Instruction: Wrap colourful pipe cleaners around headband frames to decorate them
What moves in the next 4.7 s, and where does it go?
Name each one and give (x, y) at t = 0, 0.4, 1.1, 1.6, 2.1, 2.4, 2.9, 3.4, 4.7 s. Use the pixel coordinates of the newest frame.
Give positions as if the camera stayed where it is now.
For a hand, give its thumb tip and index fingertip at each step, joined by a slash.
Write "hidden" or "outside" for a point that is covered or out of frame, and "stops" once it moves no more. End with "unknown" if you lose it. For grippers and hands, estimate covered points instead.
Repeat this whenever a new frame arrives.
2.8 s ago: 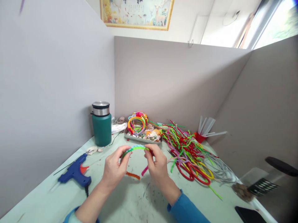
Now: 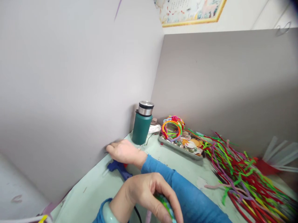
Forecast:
multicoloured wrapped headband: (168, 208) (172, 212) (177, 217) (185, 207) (166, 175) (166, 176) (165, 181) (168, 192) (171, 192)
thin dark stick: hidden (129, 135) (148, 138) (163, 145) (171, 145) (171, 146) (164, 145) (141, 144) (144, 145)
whitish lump of dried glue: hidden (127, 142) (143, 146) (159, 153) (160, 153) (162, 156) (164, 171) hidden hidden
left hand: outside outside outside (183, 201)/(184, 200) (162, 155)/(161, 160) (163, 158)/(162, 166) (166, 164)/(159, 179) (171, 176)/(162, 187) (174, 184)/(167, 188)
right hand: (111, 152)/(111, 152) (131, 131)/(130, 131) (153, 132)/(153, 133) (169, 138)/(171, 140) (182, 136)/(183, 138) (178, 137)/(176, 142) (178, 136)/(177, 141) (150, 139)/(150, 140) (146, 140)/(145, 140)

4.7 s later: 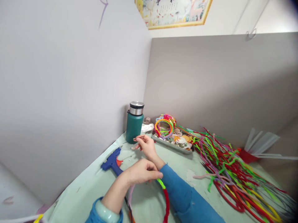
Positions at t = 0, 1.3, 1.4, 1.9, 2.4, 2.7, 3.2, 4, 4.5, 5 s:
multicoloured wrapped headband: (161, 184) (158, 157) (158, 157) (159, 157) (159, 157) (159, 157) (159, 157) (162, 162) (159, 159) (162, 166)
thin dark stick: (136, 143) (165, 163) (165, 163) (165, 162) (166, 162) (172, 154) (171, 158) (160, 154) (162, 153) (163, 154)
left hand: (163, 176)/(158, 180) (157, 156)/(153, 155) (157, 156)/(153, 155) (157, 155)/(154, 155) (157, 155)/(154, 155) (157, 157)/(155, 155) (156, 157)/(157, 153) (157, 160)/(161, 161) (157, 159)/(158, 156) (159, 163)/(161, 165)
right hand: (138, 138)/(137, 138) (175, 181)/(167, 176) (177, 182)/(168, 176) (177, 180)/(166, 176) (176, 179)/(166, 174) (180, 165)/(172, 161) (179, 158)/(175, 157) (169, 165)/(166, 164) (170, 165)/(168, 163) (172, 163)/(169, 162)

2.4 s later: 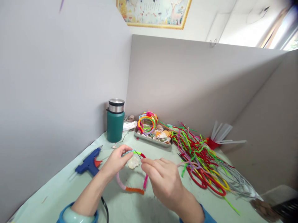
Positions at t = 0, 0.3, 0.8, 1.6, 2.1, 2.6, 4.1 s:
multicoloured wrapped headband: (138, 152) (137, 153) (138, 152) (140, 157) (137, 154) (141, 161) (68, 157)
thin dark stick: (139, 155) (146, 148) (148, 152) (137, 150) (139, 148) (140, 149) hidden
whitish lump of dried glue: (134, 162) (134, 162) (134, 162) (134, 162) (134, 162) (134, 162) (108, 147)
left hand: (135, 151)/(133, 151) (135, 152)/(134, 151) (135, 153)/(137, 149) (136, 155)/(140, 156) (136, 155)/(137, 152) (138, 159)/(140, 160) (75, 158)/(73, 154)
right hand: (150, 170)/(141, 168) (155, 158)/(148, 155) (156, 151)/(154, 151) (147, 159)/(145, 158) (148, 159)/(146, 157) (150, 157)/(148, 156) (113, 149)/(111, 151)

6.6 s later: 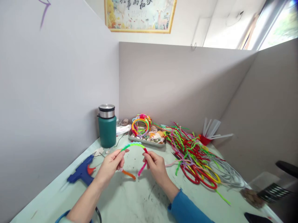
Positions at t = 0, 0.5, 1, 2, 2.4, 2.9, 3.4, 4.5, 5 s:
multicoloured wrapped headband: (136, 145) (137, 142) (141, 117) stops
left hand: (125, 152)/(129, 150) (127, 154)/(128, 156) (126, 154)/(125, 152) (126, 155)/(128, 157) (126, 155)/(129, 158) (126, 156)/(128, 158) (125, 156)/(129, 158) (126, 156)/(127, 156) (115, 190)/(111, 192)
right hand: (146, 154)/(142, 157) (149, 152)/(145, 151) (151, 125)/(149, 126) (148, 125)/(149, 124) (147, 124)/(151, 123) (147, 123)/(149, 123) (147, 121)/(148, 122) (155, 185)/(151, 186) (154, 189)/(151, 190)

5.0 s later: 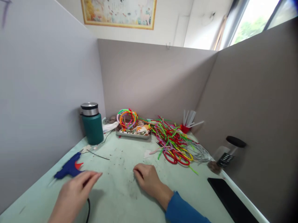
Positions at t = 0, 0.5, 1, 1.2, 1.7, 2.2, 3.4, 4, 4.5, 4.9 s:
blue hot glue gun: (69, 168) (70, 169) (63, 170) (64, 169) (64, 169) hidden hidden hidden hidden hidden
bare grey headband frame: hidden hidden hidden hidden hidden hidden hidden (190, 145) (195, 134) (199, 129)
left hand: (101, 176)/(98, 179) outside/(81, 207) (75, 206)/(79, 195) (105, 173)/(104, 180) (143, 155)/(147, 158) (149, 155)/(147, 152) (149, 162)/(152, 161) (150, 161)/(151, 166) stops
right hand: (137, 171)/(135, 173) (137, 171)/(134, 174) (136, 172)/(134, 176) (137, 172)/(134, 176) (147, 157)/(144, 158) (147, 157)/(145, 157) (195, 150)/(195, 150) (192, 146)/(194, 144) (197, 132)/(195, 132) (203, 124)/(201, 125)

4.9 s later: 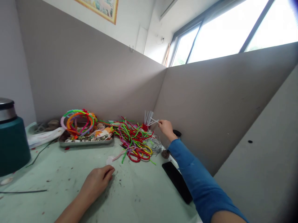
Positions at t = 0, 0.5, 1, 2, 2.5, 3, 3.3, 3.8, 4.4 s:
bare grey headband frame: (156, 127) (156, 127) (155, 115) (105, 156) (111, 166) (111, 166) (111, 166) (111, 166) (110, 168)
left hand: (112, 170)/(114, 175) (113, 170)/(114, 175) (112, 169)/(115, 173) (101, 158)/(100, 156) (107, 165)/(106, 165) (107, 165)/(106, 164) (106, 166)/(106, 165) (105, 166)/(106, 165) (108, 166)/(105, 171)
right hand: (159, 123)/(157, 124) (162, 123)/(160, 123) (162, 119)/(160, 119) (115, 163)/(110, 169) (153, 150)/(151, 149) (150, 146)/(150, 144) (153, 147)/(151, 145) (150, 145)/(150, 143) (128, 147)/(131, 148)

